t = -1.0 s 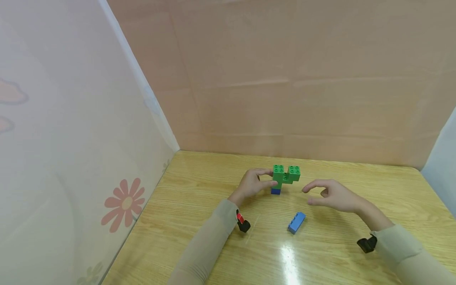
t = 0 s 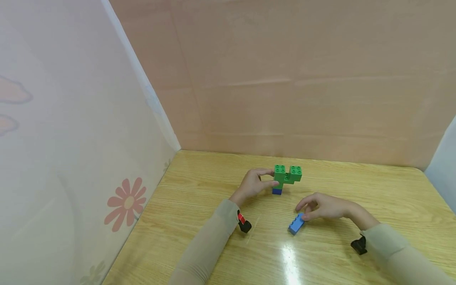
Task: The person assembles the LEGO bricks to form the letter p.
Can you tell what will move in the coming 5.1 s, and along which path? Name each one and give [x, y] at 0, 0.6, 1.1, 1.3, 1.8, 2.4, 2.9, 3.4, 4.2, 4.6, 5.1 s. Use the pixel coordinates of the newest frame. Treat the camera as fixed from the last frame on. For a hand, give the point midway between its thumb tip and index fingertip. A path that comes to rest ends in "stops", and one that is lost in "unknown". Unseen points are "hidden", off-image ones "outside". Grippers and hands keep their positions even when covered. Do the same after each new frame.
long light blue LEGO brick: [297, 223] [298, 225] [298, 223] [299, 220] [296, 208] [293, 195] [291, 169] [289, 166] stops
right hand: [306, 217] [308, 224] [309, 223] [310, 220] [308, 208] [307, 197] [304, 175] [301, 171] [299, 171] [299, 169] [297, 164]

